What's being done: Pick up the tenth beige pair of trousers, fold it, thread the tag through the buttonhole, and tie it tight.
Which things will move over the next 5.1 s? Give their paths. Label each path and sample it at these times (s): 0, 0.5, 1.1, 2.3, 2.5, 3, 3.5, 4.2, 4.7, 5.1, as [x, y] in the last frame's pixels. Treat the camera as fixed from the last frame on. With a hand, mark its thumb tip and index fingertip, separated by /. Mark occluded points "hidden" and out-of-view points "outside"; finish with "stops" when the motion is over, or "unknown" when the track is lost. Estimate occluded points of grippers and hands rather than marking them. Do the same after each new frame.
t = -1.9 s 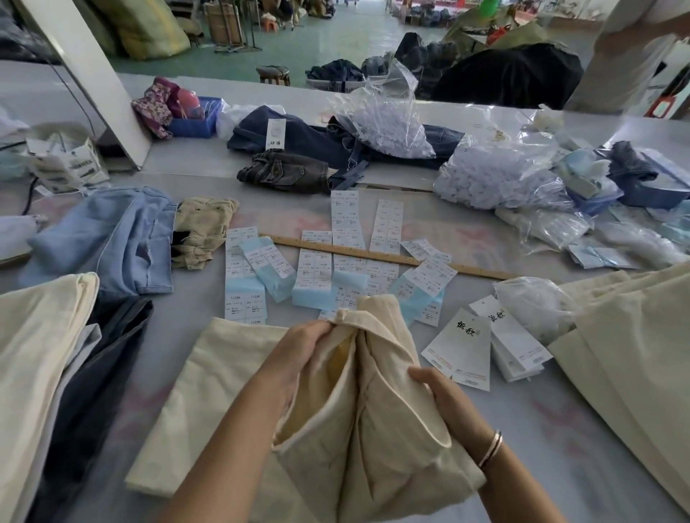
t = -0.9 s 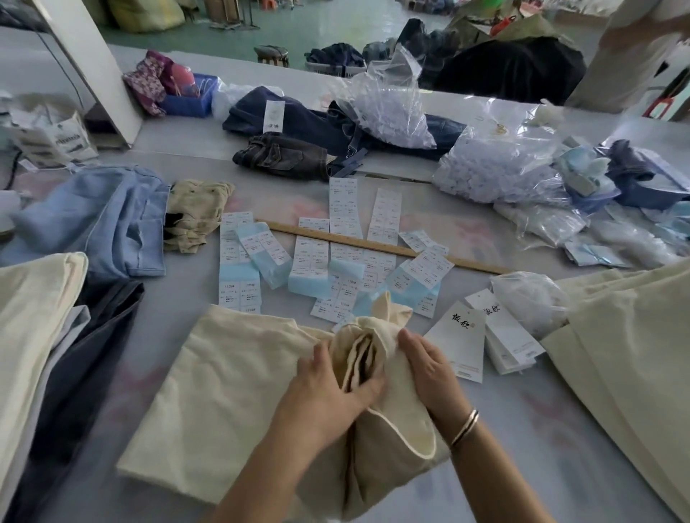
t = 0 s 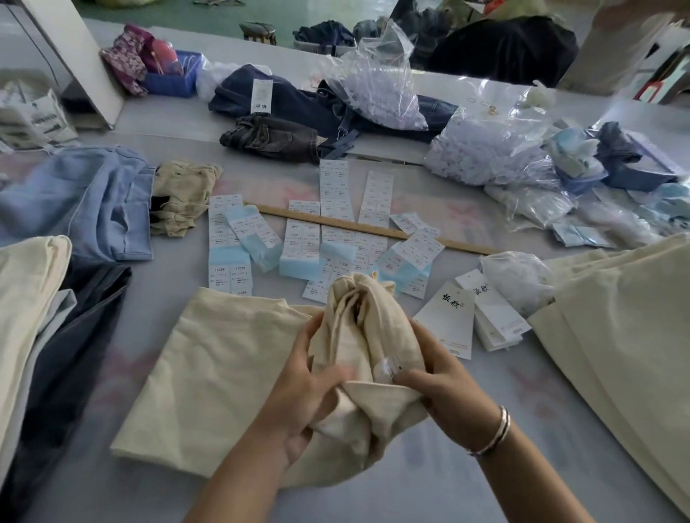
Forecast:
beige trousers: [296, 383] [289, 380] [309, 393] [301, 390] [301, 381] stops
white hang tag: [443, 316] [443, 316] [443, 316] [441, 315] [454, 313] [330, 319] [333, 333] [324, 328] stops
blue-backed sticker strip: [408, 262] [408, 262] [408, 262] [408, 262] [408, 262] [408, 262] [380, 260] [383, 254] [382, 258] [384, 263]
left hand: [359, 370]/[340, 313] [326, 371]/[339, 327] [364, 317]/[355, 318] [378, 420]/[355, 349] [376, 419]/[355, 350] [331, 317]/[338, 318] [328, 328]/[325, 321] [327, 315]/[332, 314] [327, 313]/[338, 297] [326, 314]/[343, 291]
right hand: [389, 382]/[380, 317] [380, 388]/[367, 318] [409, 361]/[407, 361] [430, 327]/[433, 332] [446, 318]/[453, 325] [333, 352]/[338, 348] [349, 303]/[350, 308] [346, 297]/[347, 295] [351, 299]/[352, 295] [347, 299]/[351, 302]

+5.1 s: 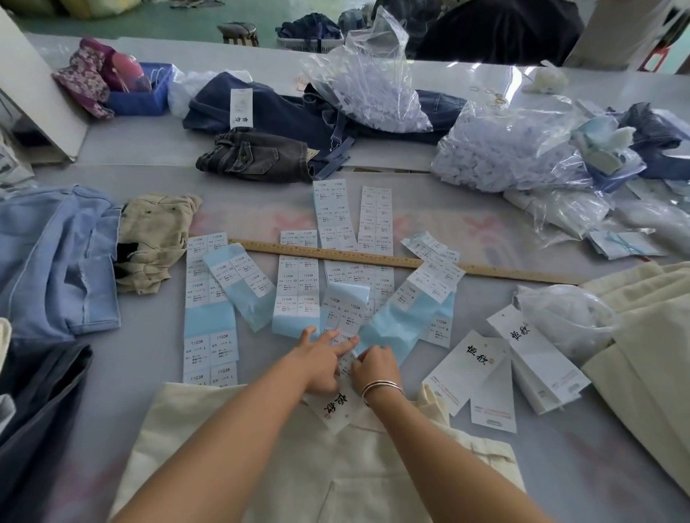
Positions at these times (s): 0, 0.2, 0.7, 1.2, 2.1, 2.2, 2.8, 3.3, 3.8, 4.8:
white hang tag: [332, 402] [333, 403] [333, 404] [330, 405] [371, 481] [378, 488] [434, 490] [437, 426] [423, 435] [434, 476]
small white sticker: [356, 367] [354, 365] [353, 366] [430, 368] [372, 479] [378, 492] [437, 498] [442, 430] [423, 436] [438, 477]
thin white tag string: hidden hidden hidden hidden hidden hidden hidden hidden [559, 312] [475, 365]
left hand: [333, 379]/[353, 343] [333, 378]/[356, 331] [332, 375]/[356, 331] [333, 371]/[346, 342] [356, 441]/[393, 454] [374, 464]/[390, 458] [442, 469]/[447, 464] [439, 408]/[438, 405] [417, 416]/[422, 414] [466, 433]/[463, 404]
right hand: [357, 357]/[363, 358] [367, 362]/[367, 349] [361, 361]/[362, 357] [442, 373]/[446, 375] [377, 441]/[379, 444] [379, 451]/[383, 454] [435, 454]/[438, 459] [543, 384]/[532, 379] [556, 316]/[553, 318] [476, 369]/[467, 346]

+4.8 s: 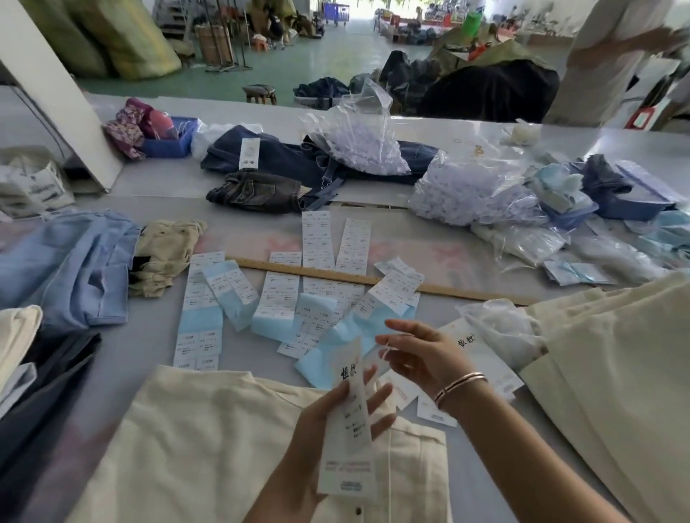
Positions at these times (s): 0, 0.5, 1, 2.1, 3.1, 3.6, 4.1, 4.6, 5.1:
white hang tag: [348, 423] [317, 445] [315, 446] [321, 470] [316, 481] [333, 484] [336, 489] [336, 491] [331, 494]
small white sticker: [351, 424] [320, 448] [316, 450] [319, 475] [318, 485] [334, 488] [337, 493] [336, 495] [325, 504]
thin white tag string: [388, 340] [355, 420] [350, 427] [345, 415] [352, 415] [364, 408] [369, 413] [368, 421] [360, 427]
left hand: [370, 385]/[383, 375] [323, 419]/[343, 426] [322, 413]/[336, 422] [336, 416]/[336, 428] [329, 424]/[349, 427] [338, 424]/[350, 436] [346, 418]/[360, 427] [350, 421]/[363, 425] [350, 430]/[359, 428]
right hand: [387, 341]/[385, 326] [354, 393]/[346, 375] [339, 429]/[342, 445] [354, 416]/[335, 424] [352, 425]/[349, 391] [349, 427]/[349, 417] [358, 419]/[356, 427] [352, 423]/[347, 432] [350, 428]/[341, 434]

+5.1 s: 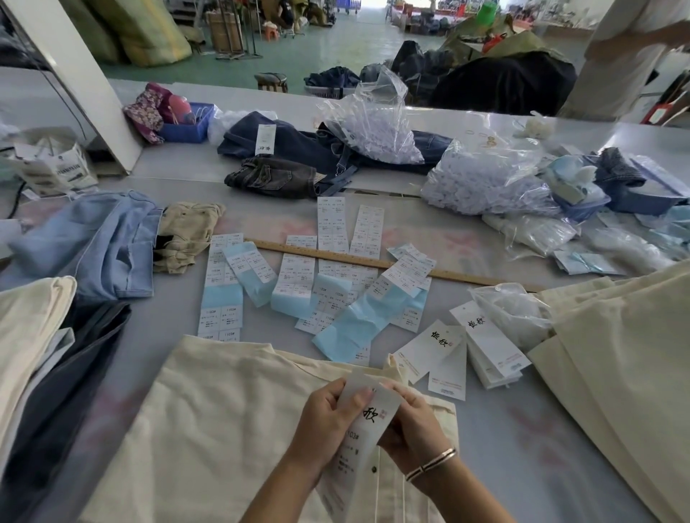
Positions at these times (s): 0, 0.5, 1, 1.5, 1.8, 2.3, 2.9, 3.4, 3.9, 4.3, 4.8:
beige trousers: [270, 431] [270, 431] [270, 431] [270, 431] [270, 431] [285, 424] stops
white hang tag: [355, 444] [355, 446] [352, 452] [369, 464] [382, 466] [407, 460] [405, 468] [403, 470] [411, 449] [422, 452] [418, 451]
small white sticker: [350, 451] [353, 453] [350, 457] [368, 469] [384, 472] [404, 463] [405, 472] [402, 474] [410, 454] [423, 455] [419, 452]
thin white tag string: [381, 388] [381, 395] [374, 402] [392, 407] [406, 406] [434, 400] [437, 397] [435, 397] [433, 393] [455, 378] [455, 375]
left hand: [373, 387]/[381, 388] [374, 393]/[378, 398] [370, 395]/[364, 409] [384, 405]/[385, 413] [394, 409]/[390, 423] [425, 388]/[429, 378] [435, 386]/[431, 388] [431, 389]/[437, 384] [417, 376]/[418, 384] [447, 375]/[449, 374] [448, 379]/[450, 381]
right hand: [372, 388]/[362, 395] [378, 397]/[389, 409] [371, 407]/[370, 419] [388, 411]/[384, 399] [407, 406]/[405, 405] [452, 418]/[438, 407] [432, 401]/[442, 402] [431, 404]/[441, 398] [455, 409]/[452, 389] [466, 376]/[469, 343] [469, 365]/[460, 353]

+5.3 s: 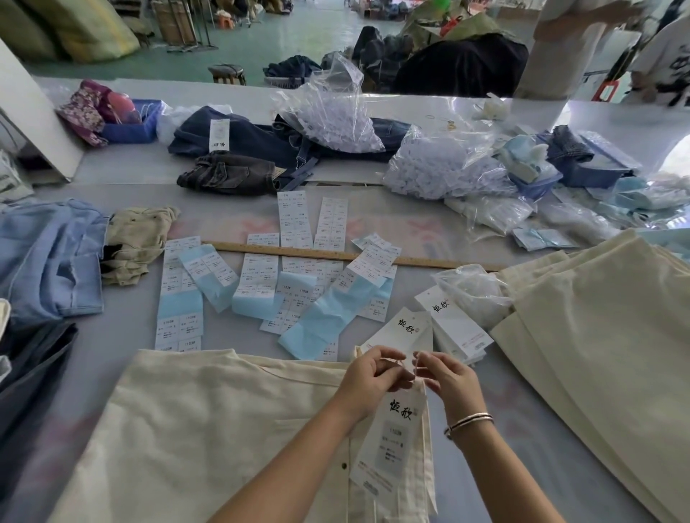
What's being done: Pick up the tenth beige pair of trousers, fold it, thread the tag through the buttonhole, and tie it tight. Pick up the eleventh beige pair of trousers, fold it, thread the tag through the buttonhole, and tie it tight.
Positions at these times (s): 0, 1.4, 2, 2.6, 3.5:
beige trousers: [248, 437] [248, 437] [248, 437] [244, 457] hidden
left hand: [401, 368]/[404, 359] [398, 369]/[412, 357] [400, 365]/[411, 362] [271, 377]/[262, 354] unknown
right hand: [417, 356]/[413, 358] [407, 365]/[402, 372] [408, 366]/[403, 370] [454, 371]/[451, 357] unknown

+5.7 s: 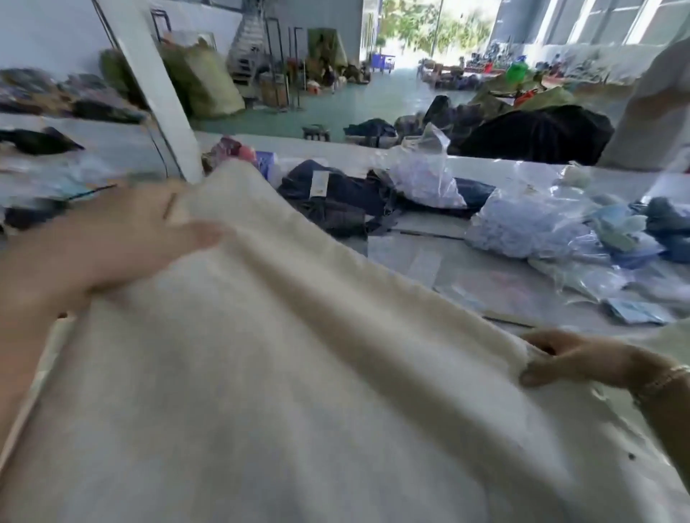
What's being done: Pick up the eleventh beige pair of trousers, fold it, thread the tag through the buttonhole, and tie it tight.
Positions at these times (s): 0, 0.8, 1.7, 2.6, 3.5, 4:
beige trousers: hidden [364, 453] [347, 463] [357, 463] [365, 480] [375, 478]

